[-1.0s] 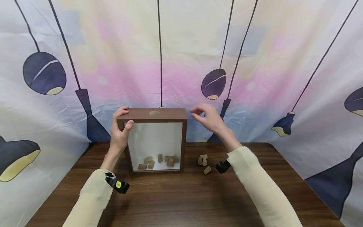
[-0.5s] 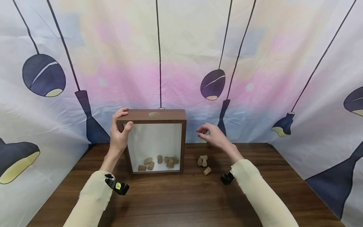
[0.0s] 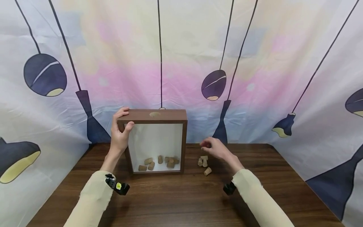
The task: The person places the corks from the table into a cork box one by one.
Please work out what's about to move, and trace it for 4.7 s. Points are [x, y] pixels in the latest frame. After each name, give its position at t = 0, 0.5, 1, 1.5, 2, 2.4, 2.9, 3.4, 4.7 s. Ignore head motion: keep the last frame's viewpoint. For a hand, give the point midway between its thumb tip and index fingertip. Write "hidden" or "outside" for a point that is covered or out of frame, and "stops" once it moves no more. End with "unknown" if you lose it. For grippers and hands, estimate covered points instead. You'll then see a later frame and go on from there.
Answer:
pale cork: [204, 158] [204, 158] [205, 158] [206, 155] [207, 147] [205, 138] [201, 127] [193, 116] [157, 114]
right hand: [196, 147] [200, 156] [202, 158] [203, 155] [204, 147] [203, 139] [199, 128] [191, 116] [154, 112]

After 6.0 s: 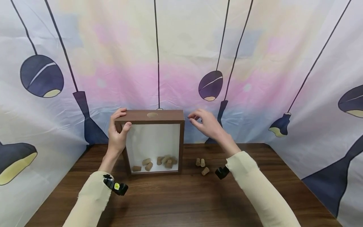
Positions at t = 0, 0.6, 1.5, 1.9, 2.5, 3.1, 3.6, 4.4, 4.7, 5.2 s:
pale cork: [202, 163] [202, 163] [202, 163] [202, 162] [202, 155] [201, 142] [199, 127] [184, 108] [172, 108] [158, 114]
right hand: [184, 119] [193, 145] [198, 161] [198, 162] [198, 153] [197, 141] [195, 127] [180, 108] [168, 109] [152, 112]

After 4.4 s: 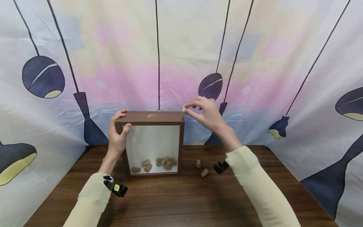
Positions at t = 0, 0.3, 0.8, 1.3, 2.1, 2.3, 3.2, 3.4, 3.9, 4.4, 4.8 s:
pale cork: [185, 109] [173, 109] [158, 115] [152, 115] hidden hidden hidden hidden hidden hidden hidden
right hand: [180, 110] [168, 110] [153, 113] [145, 115] [166, 111] [175, 111] [192, 134] [193, 140] [194, 153] [195, 160] [194, 162]

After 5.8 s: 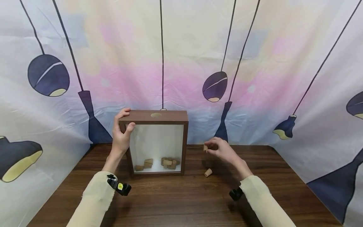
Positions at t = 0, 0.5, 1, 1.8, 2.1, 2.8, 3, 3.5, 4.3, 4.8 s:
brown cork: [205, 148] [205, 138] [203, 121] [181, 106] [168, 105] [156, 112] hidden hidden hidden hidden
right hand: [201, 148] [200, 138] [200, 123] [177, 107] [163, 107] [151, 113] [150, 112] [171, 112] [192, 133] [195, 147]

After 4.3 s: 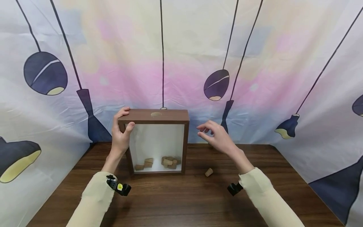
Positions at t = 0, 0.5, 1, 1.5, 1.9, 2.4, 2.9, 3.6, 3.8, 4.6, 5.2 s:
brown cork: [209, 172] [209, 172] [209, 172] [209, 172] [209, 172] [208, 165] [205, 149] [200, 125] [197, 119] [171, 109] [154, 113]
right hand: [193, 132] [196, 146] [201, 160] [205, 171] [204, 173] [204, 164] [202, 149] [196, 126] [194, 120] [168, 108] [150, 111]

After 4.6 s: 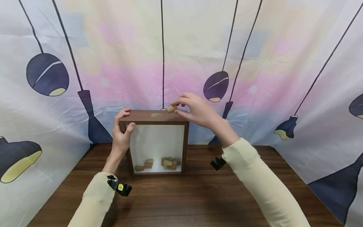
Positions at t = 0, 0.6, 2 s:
brown cork: [172, 109] [154, 113] hidden
right hand: [169, 109] [150, 112] [165, 111]

